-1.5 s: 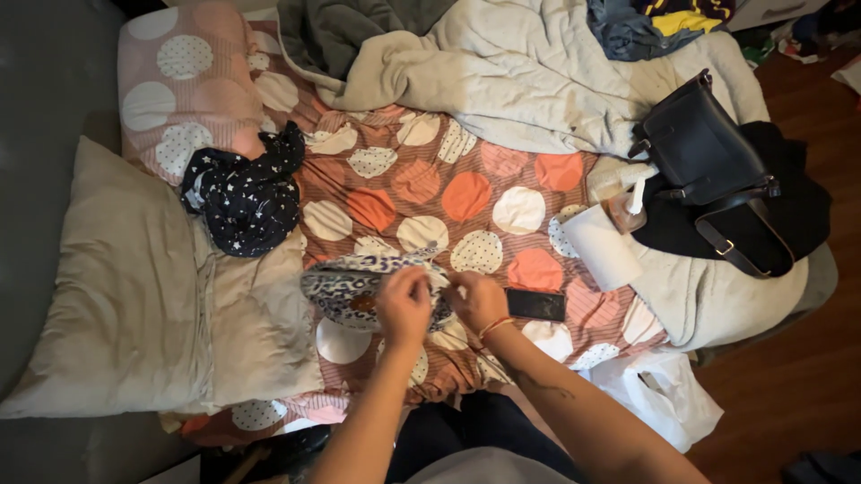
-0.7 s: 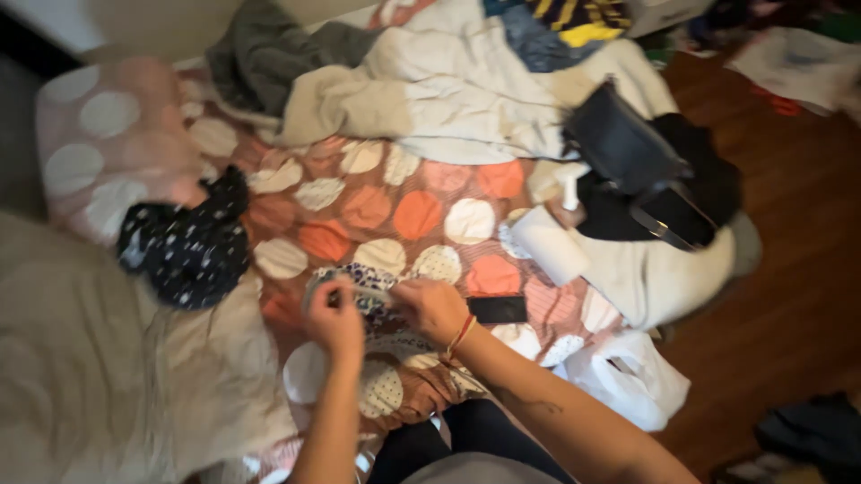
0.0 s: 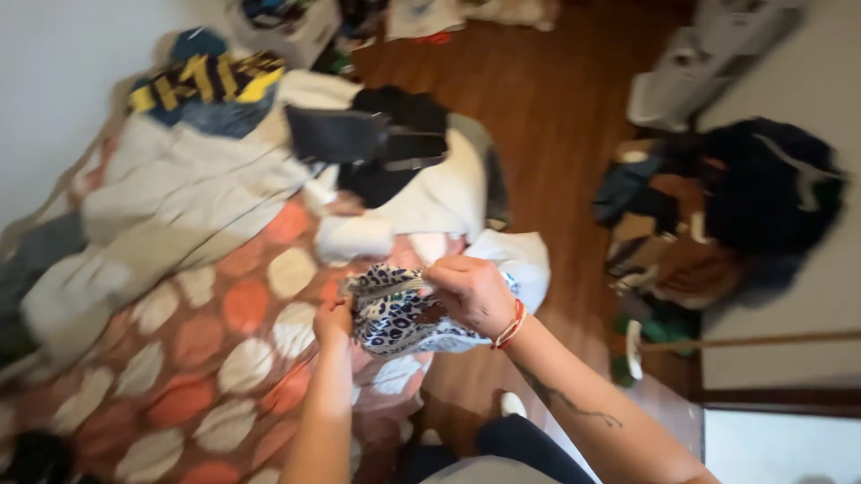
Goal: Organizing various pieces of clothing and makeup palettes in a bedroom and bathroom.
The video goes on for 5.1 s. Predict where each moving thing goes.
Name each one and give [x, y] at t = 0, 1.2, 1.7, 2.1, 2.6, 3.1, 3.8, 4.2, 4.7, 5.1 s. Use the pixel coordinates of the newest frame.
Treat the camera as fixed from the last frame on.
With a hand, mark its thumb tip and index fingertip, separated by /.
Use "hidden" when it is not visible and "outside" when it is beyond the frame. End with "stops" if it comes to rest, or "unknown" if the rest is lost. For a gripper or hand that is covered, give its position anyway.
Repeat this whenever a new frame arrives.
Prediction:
leopard print backpack: [401, 309] [699, 177] [660, 87] [618, 36] outside outside outside outside outside outside
left hand: [347, 296]/[348, 297] [676, 171]/[680, 159] [646, 73]/[645, 65] [621, 23]/[608, 27] outside outside outside outside outside outside
right hand: [441, 292]/[428, 281] [723, 166]/[737, 119] [685, 62]/[675, 55] [628, 6]/[613, 8] outside outside outside outside outside outside

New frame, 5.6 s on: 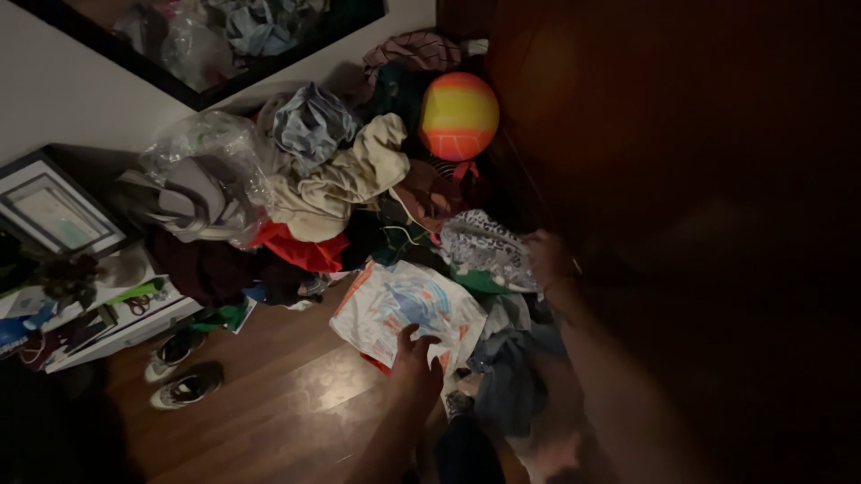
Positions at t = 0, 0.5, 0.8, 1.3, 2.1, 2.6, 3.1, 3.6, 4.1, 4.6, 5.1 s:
leopard print backpack: [487, 250] [519, 222] [521, 229] [521, 229] hidden hidden hidden hidden hidden hidden hidden
left hand: [438, 361]/[437, 341] [447, 344]/[449, 324] [430, 346]/[429, 329] [235, 454]/[237, 442] outside outside outside outside outside outside outside
right hand: [526, 244]/[521, 243] [539, 252]/[535, 256] [479, 274]/[476, 273] [252, 416]/[256, 401] outside outside outside outside outside outside outside

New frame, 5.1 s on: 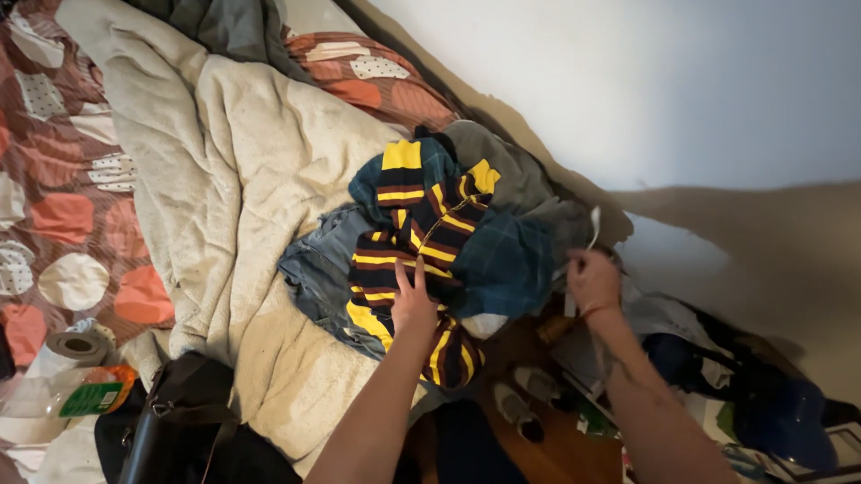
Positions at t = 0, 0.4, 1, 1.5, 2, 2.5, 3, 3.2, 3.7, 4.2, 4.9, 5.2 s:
yellow and maroon striped sweater: [420, 249] [419, 256] [351, 357] [223, 458] [268, 447] [296, 396] [325, 410] [357, 402] [377, 407] outside outside outside
blue denim jeans: [320, 272] [320, 272] [320, 272] [320, 272] [320, 272] [320, 272] [320, 272] [381, 317] [374, 281] outside outside outside
teal plaid garment: [500, 262] [500, 262] [452, 232] [376, 262] [301, 220] [395, 203] [391, 223] [391, 223] [391, 223] [391, 223] hidden hidden
white charging cable: [593, 235] [543, 194] [543, 194] [543, 194] [543, 194] [543, 194] [543, 194] [543, 194] [543, 194] hidden hidden hidden
left hand: [434, 305]/[417, 258] [408, 290]/[399, 274] [264, 384]/[294, 363] outside outside [198, 479]/[217, 448] outside outside outside outside outside outside
right hand: [571, 259]/[570, 253] [489, 281]/[510, 221] [485, 266]/[504, 243] [400, 202]/[390, 185] [296, 76]/[294, 14] [438, 240]/[447, 215] [343, 321]/[365, 254] [357, 315]/[369, 259] [402, 268]/[394, 253] outside/[306, 460] outside outside

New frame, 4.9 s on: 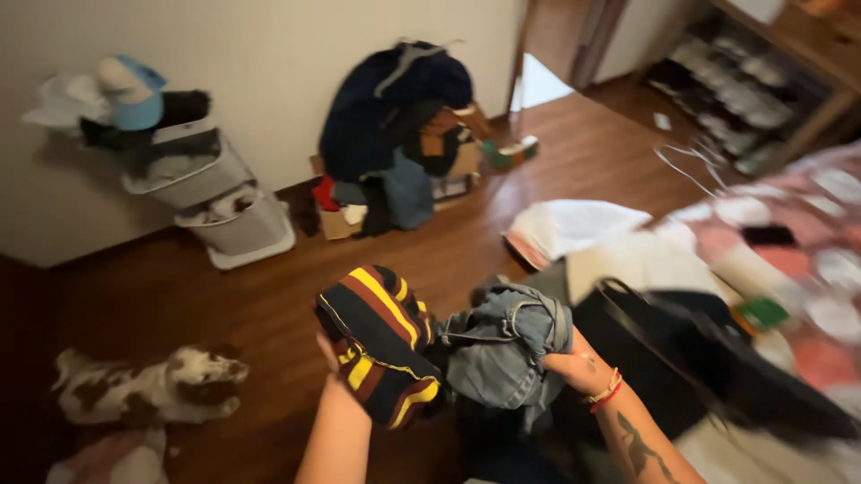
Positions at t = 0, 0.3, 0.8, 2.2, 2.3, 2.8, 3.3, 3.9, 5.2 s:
yellow and maroon striped sweater: [381, 343] [357, 316] [343, 166] [419, 103] stops
blue denim jeans: [504, 350] [473, 279] [461, 142] [406, 63] [399, 81] [352, 153] [312, 185] [290, 259] [193, 430]
left hand: [307, 358]/[334, 347] [300, 250]/[324, 238] [298, 55]/[321, 33] [440, 53]/[432, 54] [416, 49]/[413, 56] [347, 61]/[349, 56] [309, 163]/[296, 227] [296, 188]/[267, 210] [101, 444]/[96, 426]
right hand: [544, 360]/[528, 310] [505, 261]/[486, 229] [478, 108]/[470, 80] [418, 1]/outside [412, 3]/[396, 3] [394, 120]/[373, 108] [287, 101]/[277, 126] [234, 218]/[235, 244] [155, 402]/[166, 419]

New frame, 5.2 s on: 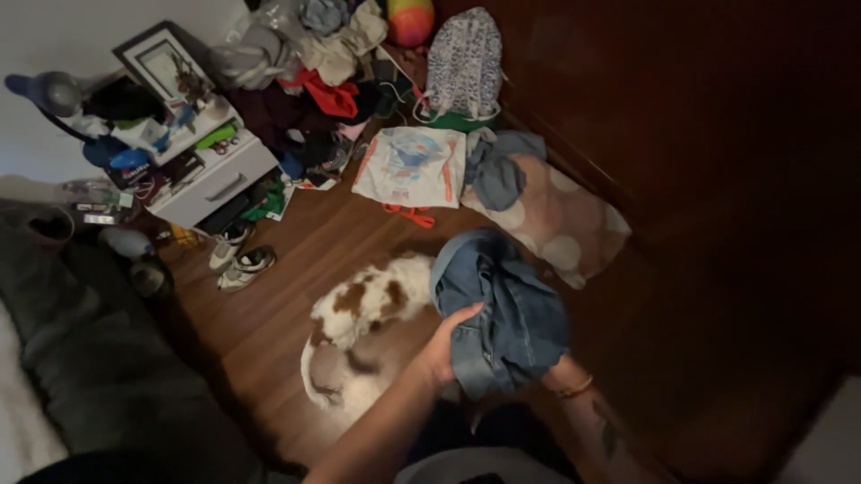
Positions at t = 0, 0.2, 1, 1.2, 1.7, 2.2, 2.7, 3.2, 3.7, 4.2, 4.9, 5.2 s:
blue denim jeans: [498, 312] [479, 274] [434, 199] [436, 188] [427, 156] [407, 126] [408, 125] [408, 125] [408, 125] hidden hidden hidden
left hand: [478, 305]/[506, 312] [464, 254]/[485, 253] [439, 160]/[451, 155] [441, 145]/[453, 141] [423, 112]/[439, 99] [412, 89]/[418, 89] [418, 66]/[414, 68] [377, 89]/[370, 91] [405, 299]/[393, 302] [435, 471]/outside outside outside
right hand: [525, 330]/[508, 318] [514, 284]/[506, 269] [551, 163]/[546, 162] [541, 152]/[535, 152] [512, 114]/[505, 118] [473, 69]/[467, 73] [455, 56]/[452, 61] [426, 56]/[422, 67] [414, 223]/[406, 231] [430, 421]/[423, 432] outside outside

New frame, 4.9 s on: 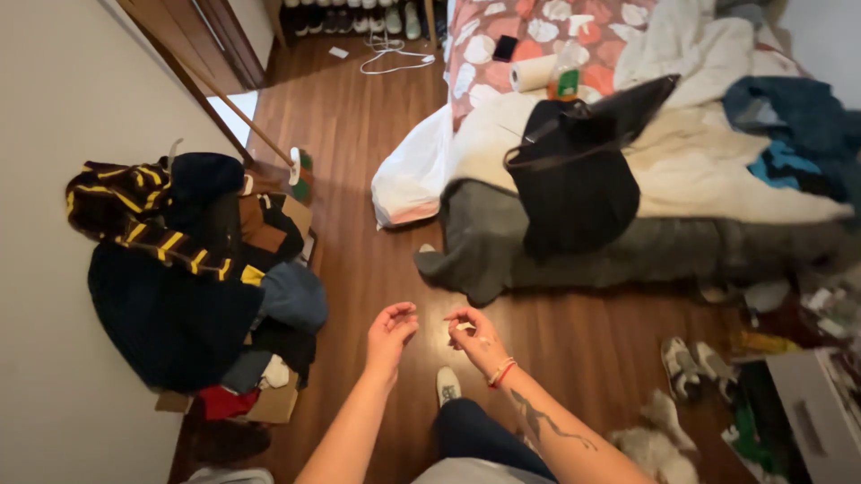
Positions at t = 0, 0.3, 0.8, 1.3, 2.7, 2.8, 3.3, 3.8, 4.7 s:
left hand: [413, 325]/[409, 308] [408, 269]/[404, 255] [359, 173]/[358, 168] [327, 77]/[330, 74] outside outside outside outside outside
right hand: [451, 332]/[448, 321] [441, 264]/[437, 255] [387, 171]/[387, 170] [334, 75]/[333, 79] outside outside outside outside outside

